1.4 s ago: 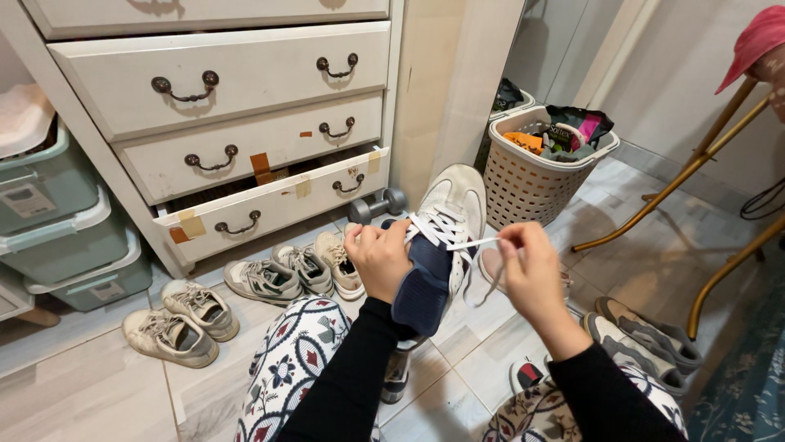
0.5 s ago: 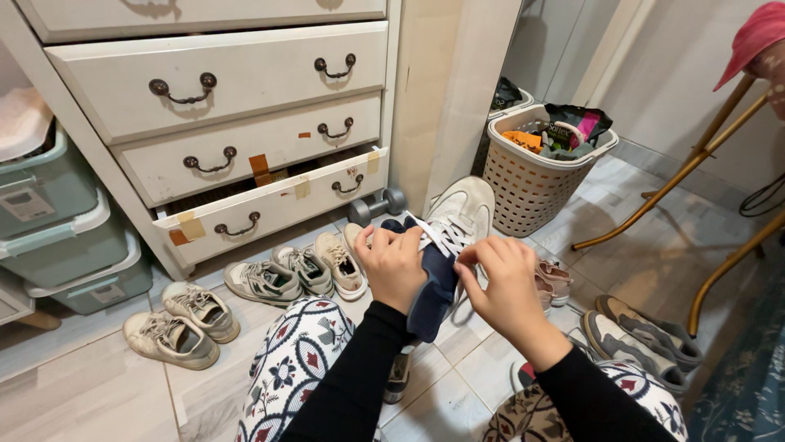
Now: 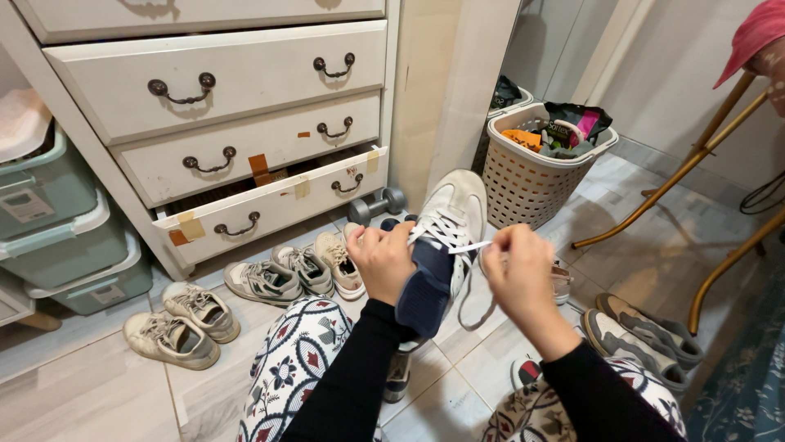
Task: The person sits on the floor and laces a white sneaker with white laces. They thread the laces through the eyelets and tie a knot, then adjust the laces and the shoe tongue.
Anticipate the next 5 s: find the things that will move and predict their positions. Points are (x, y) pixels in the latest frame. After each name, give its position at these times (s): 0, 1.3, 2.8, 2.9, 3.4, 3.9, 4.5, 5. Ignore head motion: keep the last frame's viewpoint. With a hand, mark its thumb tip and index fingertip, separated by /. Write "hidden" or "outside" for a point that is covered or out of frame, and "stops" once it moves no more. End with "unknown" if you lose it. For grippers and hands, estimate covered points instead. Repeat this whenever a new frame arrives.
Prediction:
white sneaker with navy tongue: (439, 254) (441, 257) (445, 265) (445, 264) (444, 275) (452, 290) (450, 306) (440, 301)
white shoelace: (459, 247) (458, 250) (457, 252) (458, 251) (461, 255) (474, 266) (468, 264) (462, 277)
left hand: (416, 242)/(414, 226) (416, 245)/(414, 228) (427, 254)/(432, 238) (429, 253)/(432, 239) (426, 251)/(430, 245) (448, 271)/(457, 267) (448, 284)/(455, 285) (427, 276)/(438, 280)
right hand: (491, 247)/(499, 246) (477, 259)/(484, 256) (461, 273)/(466, 263) (461, 274)/(464, 265) (466, 271)/(470, 269) (476, 261)/(478, 271) (477, 250)/(473, 259) (472, 287)/(472, 288)

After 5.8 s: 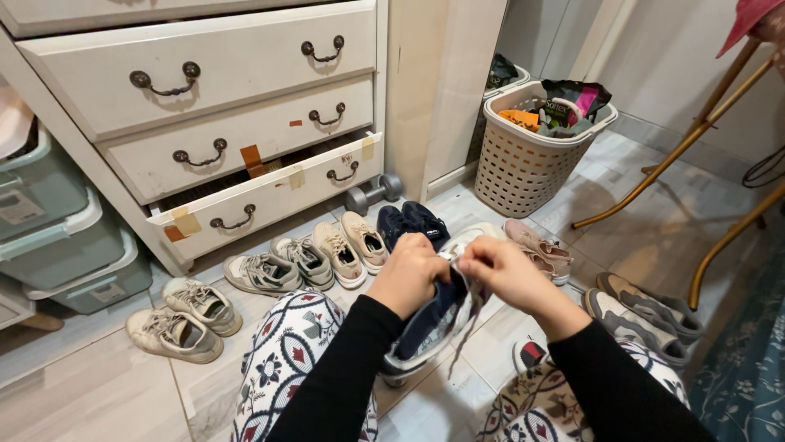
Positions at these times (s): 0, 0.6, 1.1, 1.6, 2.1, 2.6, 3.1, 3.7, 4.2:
white sneaker with navy tongue: (442, 302) (452, 310) (440, 287) (439, 288) (441, 297) (458, 311) (442, 294) (445, 286) (451, 305)
white shoelace: (464, 265) (479, 266) (455, 254) (454, 259) (460, 250) (483, 261) (460, 265) (453, 247) (471, 258)
left hand: (436, 279)/(442, 280) (447, 286)/(458, 286) (430, 268)/(438, 268) (430, 266)/(436, 267) (429, 269)/(440, 269) (446, 287)/(459, 288) (427, 271)/(437, 272) (439, 268)/(442, 271) (443, 279)/(453, 279)
right hand: (460, 265)/(466, 273) (487, 223)/(478, 227) (458, 273)/(460, 268) (455, 278)/(456, 269) (458, 266)/(460, 267) (491, 222)/(489, 226) (466, 271)/(477, 277) (462, 269)/(468, 268) (480, 235)/(478, 241)

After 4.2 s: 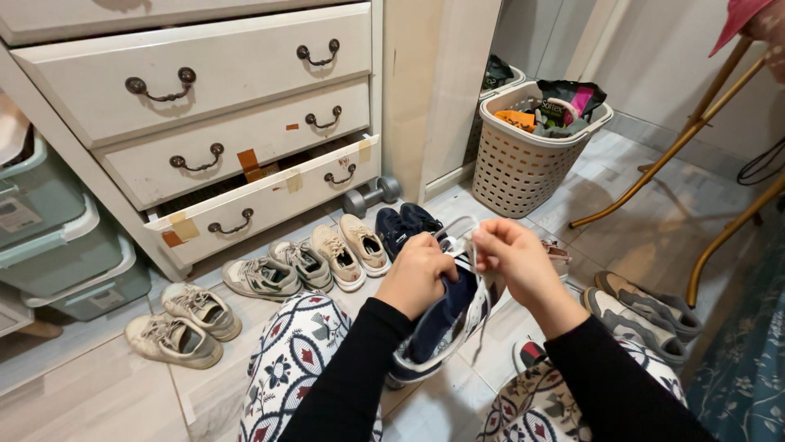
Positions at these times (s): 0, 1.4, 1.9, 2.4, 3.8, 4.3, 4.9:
white shoelace: (469, 255) (460, 257) (484, 252) (467, 250) (451, 241) (477, 241) (467, 245)
left hand: (441, 276)/(450, 277) (438, 272)/(445, 273) (451, 289)/(461, 289) (433, 266)/(442, 267) (429, 265)/(440, 264) (446, 286)/(452, 288) (436, 266)/(444, 253)
right hand: (478, 232)/(476, 238) (461, 258)/(461, 256) (504, 212)/(498, 216) (492, 227)/(483, 221) (466, 239)/(461, 230) (499, 208)/(504, 205) (485, 234)/(490, 220)

